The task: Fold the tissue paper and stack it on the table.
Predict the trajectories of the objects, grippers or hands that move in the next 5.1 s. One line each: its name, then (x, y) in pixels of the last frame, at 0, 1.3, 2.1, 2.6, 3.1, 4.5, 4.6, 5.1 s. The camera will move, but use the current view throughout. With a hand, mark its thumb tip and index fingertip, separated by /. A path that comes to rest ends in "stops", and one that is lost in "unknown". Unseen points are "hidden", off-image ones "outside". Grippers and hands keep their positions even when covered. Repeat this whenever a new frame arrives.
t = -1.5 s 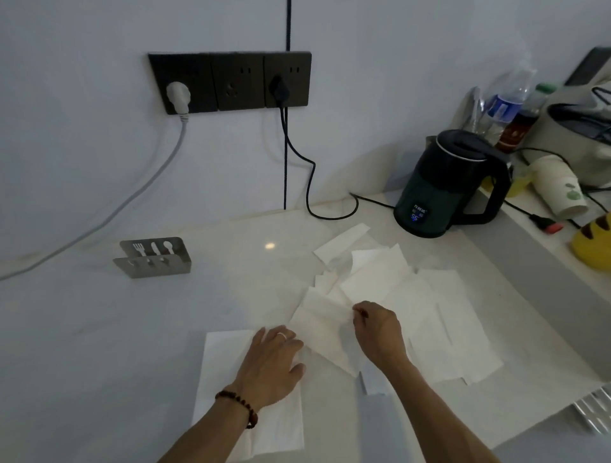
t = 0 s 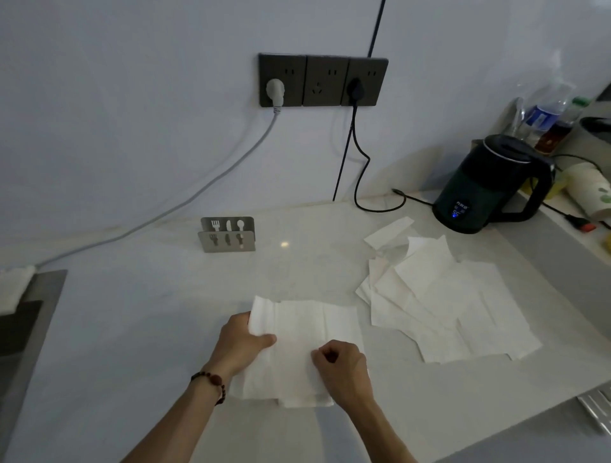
white tissue sheet: (346, 327) (339, 352) (304, 354) (307, 355) (308, 366) (308, 366) (308, 366) hidden
white tissue sheet: (288, 351) (284, 353) (262, 354) stops
white tissue sheet: hidden hidden hidden hidden (411, 316) (389, 312) (390, 312) (343, 341)
left hand: (276, 335)/(272, 322) (315, 369)/(309, 345) (292, 336)/(284, 348) (302, 352)/(305, 322) (353, 321)/(351, 301) (373, 280)/(382, 272) (361, 273)/(359, 264) (315, 324)/(302, 333)
right hand: (318, 352)/(318, 366) (348, 357)/(368, 332) (324, 348)/(321, 326) (316, 358)/(319, 331) (380, 331)/(379, 318) (384, 307)/(385, 306) (378, 303)/(375, 300) (355, 324)/(354, 325)

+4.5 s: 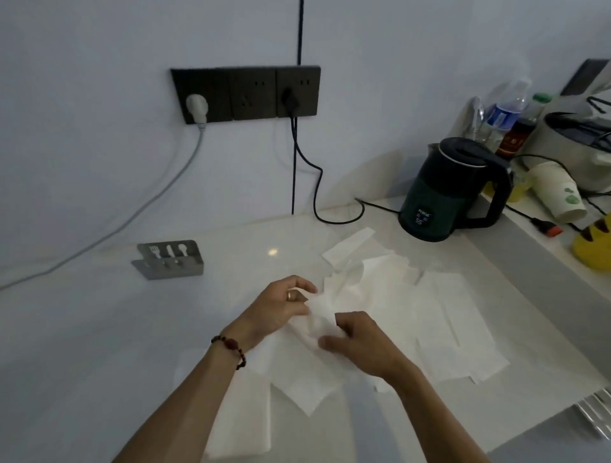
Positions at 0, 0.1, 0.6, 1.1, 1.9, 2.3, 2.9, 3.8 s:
white tissue sheet: (191, 382) (191, 382) (191, 382) (191, 382) (191, 382) (189, 405) (192, 394) (239, 391)
white tissue sheet: (307, 353) (307, 353) (266, 385) (260, 394) (258, 392) (255, 394) (277, 399) (277, 399)
left hand: (308, 309)/(317, 299) (293, 302)/(294, 290) (248, 361)/(234, 371) (235, 373)/(216, 387) (234, 374)/(217, 387) (196, 367)/(190, 383) (189, 373)/(181, 381) (231, 398)/(236, 356)
right hand: (319, 339)/(323, 337) (312, 335)/(310, 331) (293, 357)/(292, 358) (289, 361)/(296, 374) (291, 357)/(303, 371) (268, 377)/(275, 346) (220, 418)/(225, 370) (252, 383)/(251, 366)

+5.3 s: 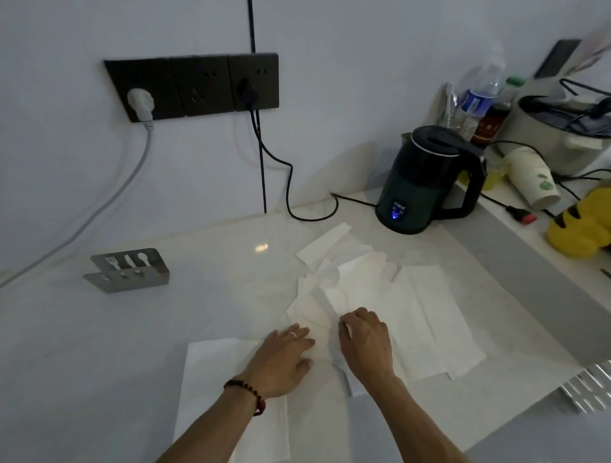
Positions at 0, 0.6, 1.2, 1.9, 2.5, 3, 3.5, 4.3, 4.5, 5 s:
white tissue sheet: (265, 415) (265, 415) (265, 415) (265, 415) (265, 415) (265, 415) (245, 411) (192, 420) (195, 418) (203, 414)
white tissue sheet: (348, 325) (294, 350) (208, 389) (178, 415) (182, 410) (181, 412) (187, 411) (153, 412) stops
left hand: (310, 352)/(315, 332) (278, 334)/(287, 327) (176, 377)/(196, 365) (148, 388)/(152, 390) (153, 380)/(157, 380) (167, 381)/(151, 350) (215, 445)/(226, 380) (197, 398)/(173, 418) (195, 398)/(181, 388) (196, 399)/(216, 372)
right hand: (348, 329)/(346, 333) (290, 375)/(294, 363) (237, 362)/(232, 357) (229, 387)/(227, 395) (230, 381)/(233, 392) (228, 379)/(236, 391) (261, 402)/(287, 364) (231, 395)/(235, 367) (222, 409)/(230, 369) (224, 405)/(232, 368)

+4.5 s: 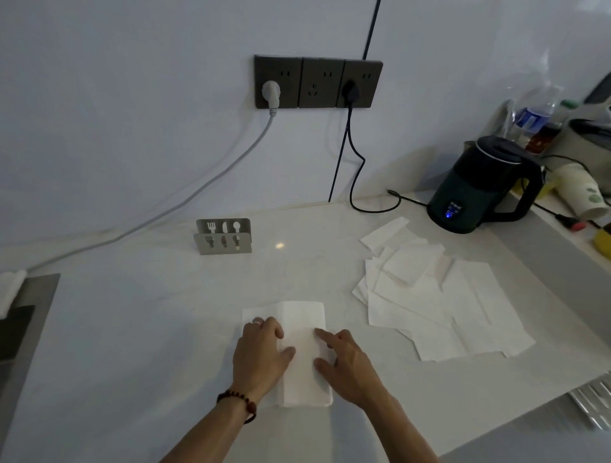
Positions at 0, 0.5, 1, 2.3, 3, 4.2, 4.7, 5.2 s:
white tissue sheet: (305, 354) (307, 354) (309, 339) (309, 339) (309, 339) (309, 339) (309, 339) hidden
white tissue sheet: hidden hidden (408, 306) (407, 294) (396, 310) (364, 307) (338, 339) (328, 347)
left hand: (295, 342)/(283, 333) (295, 344)/(307, 326) (384, 329)/(388, 307) (386, 305)/(392, 310) (388, 310)/(392, 312) (343, 304)/(342, 288) (301, 333)/(293, 345) (293, 342)/(282, 353)
right hand: (316, 355)/(317, 325) (317, 352)/(319, 324) (417, 315)/(416, 304) (416, 313)/(421, 317) (390, 309)/(389, 318) (418, 291)/(377, 300) (355, 328)/(355, 330) (346, 335)/(347, 333)

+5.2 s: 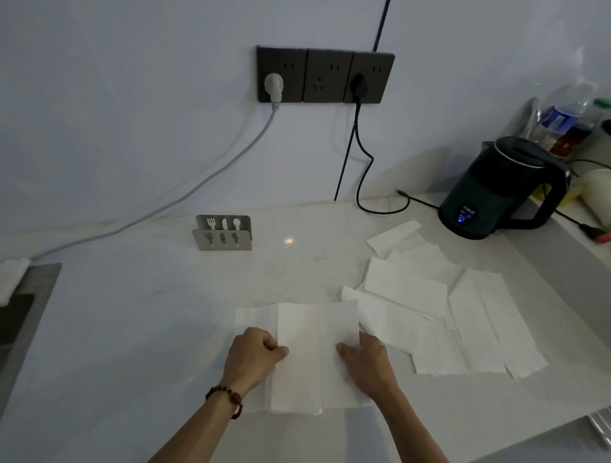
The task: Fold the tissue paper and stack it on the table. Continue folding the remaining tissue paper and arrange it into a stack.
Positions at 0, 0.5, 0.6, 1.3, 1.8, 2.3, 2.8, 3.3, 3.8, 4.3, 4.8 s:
white tissue sheet: (253, 358) (253, 358) (253, 358) (252, 360) (283, 360) (294, 361) (306, 359) stops
white tissue sheet: (319, 356) (319, 358) (318, 358) (340, 362) stops
white tissue sheet: (384, 322) (384, 322) (384, 322) (384, 322) (384, 322) (384, 322) (384, 322) (384, 318) (384, 317) (388, 323) (365, 337)
left hand: (285, 346)/(274, 357) (285, 347)/(275, 357) (286, 348)/(274, 357) (247, 343)/(241, 351) (276, 314)/(277, 319) (295, 377)/(300, 334) (319, 362)/(319, 324) (359, 334)/(357, 317) (361, 325)/(362, 317) (361, 328)/(367, 332) (365, 306)/(349, 286)
right hand: (341, 343)/(343, 340) (341, 346)/(343, 347) (343, 346)/(349, 336) (293, 382)/(295, 357) (285, 386)/(285, 341) (317, 368)/(314, 352) (349, 358)/(350, 337) (385, 345)/(391, 344) (385, 343)/(388, 336) (399, 322)/(396, 326) (379, 324)/(368, 331)

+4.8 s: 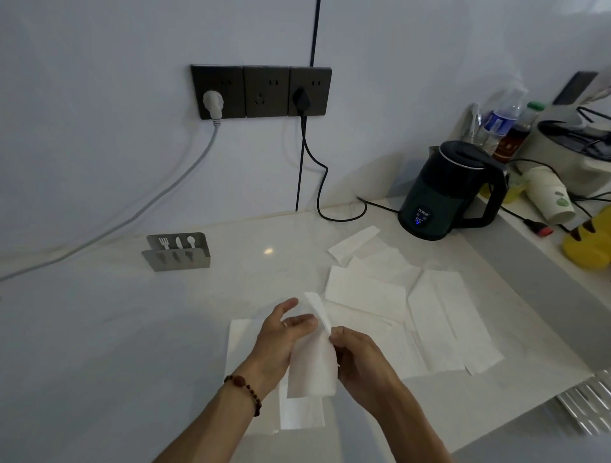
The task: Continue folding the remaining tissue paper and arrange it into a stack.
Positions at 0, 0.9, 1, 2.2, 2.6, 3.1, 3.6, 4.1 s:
white tissue sheet: (302, 410) (302, 410) (302, 410) (302, 410) (302, 410) (302, 410) (302, 410) (297, 373)
white tissue sheet: (313, 348) (292, 360) (292, 353) (271, 373) (259, 361) (226, 380) stops
left hand: (315, 317)/(301, 298) (294, 333)/(295, 329) (294, 333)/(301, 331) (287, 343)/(293, 337) (245, 335)/(246, 334) (186, 365)/(187, 366) (186, 373)/(185, 375) (224, 379)/(222, 351)
right hand: (328, 334)/(318, 343) (304, 333)/(292, 342) (302, 334)/(293, 345) (294, 335)/(278, 345) (295, 343)/(283, 350) (276, 355)/(272, 365) (276, 361)/(273, 375) (297, 360)/(312, 345)

